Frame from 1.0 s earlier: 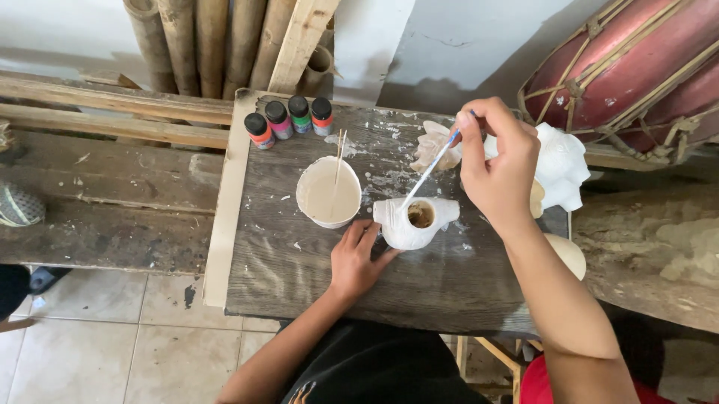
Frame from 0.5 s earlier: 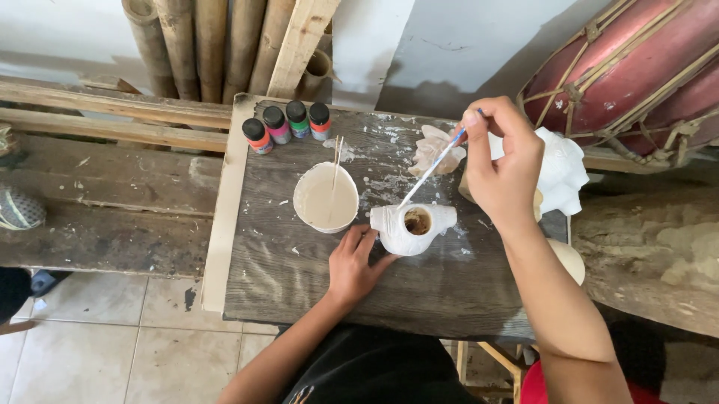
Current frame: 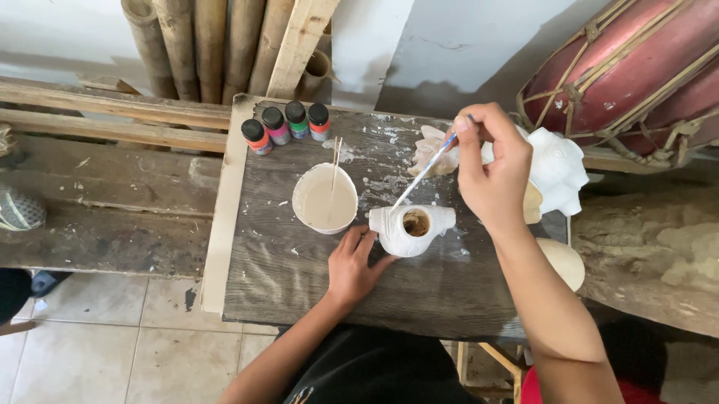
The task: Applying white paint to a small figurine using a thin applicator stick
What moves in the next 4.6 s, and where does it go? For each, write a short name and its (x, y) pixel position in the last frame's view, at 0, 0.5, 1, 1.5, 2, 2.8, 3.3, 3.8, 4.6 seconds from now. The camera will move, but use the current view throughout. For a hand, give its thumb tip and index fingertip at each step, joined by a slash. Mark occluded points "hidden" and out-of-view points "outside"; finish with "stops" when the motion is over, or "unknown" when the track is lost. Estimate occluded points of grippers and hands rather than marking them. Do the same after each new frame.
thin blue and white applicator stick: (427, 168) (415, 182) (414, 187) (414, 197) (435, 193) (432, 199) (425, 201) (424, 202) (414, 194)
small white hollow figurine: (410, 228) (409, 229) (410, 228) (412, 229) (421, 223) (426, 226) (422, 227) stops
left hand: (395, 254)/(376, 233) (394, 256)/(376, 233) (395, 254)/(377, 231) (397, 254)/(377, 229) (401, 251)/(384, 224) stops
right hand: (467, 113)/(453, 129) (445, 132)/(435, 150) (447, 138)/(436, 155) (439, 159)/(429, 177) (476, 159)/(461, 171) (462, 172)/(449, 187) (457, 170)/(443, 187) (459, 172)/(442, 190) (433, 157)/(425, 176)

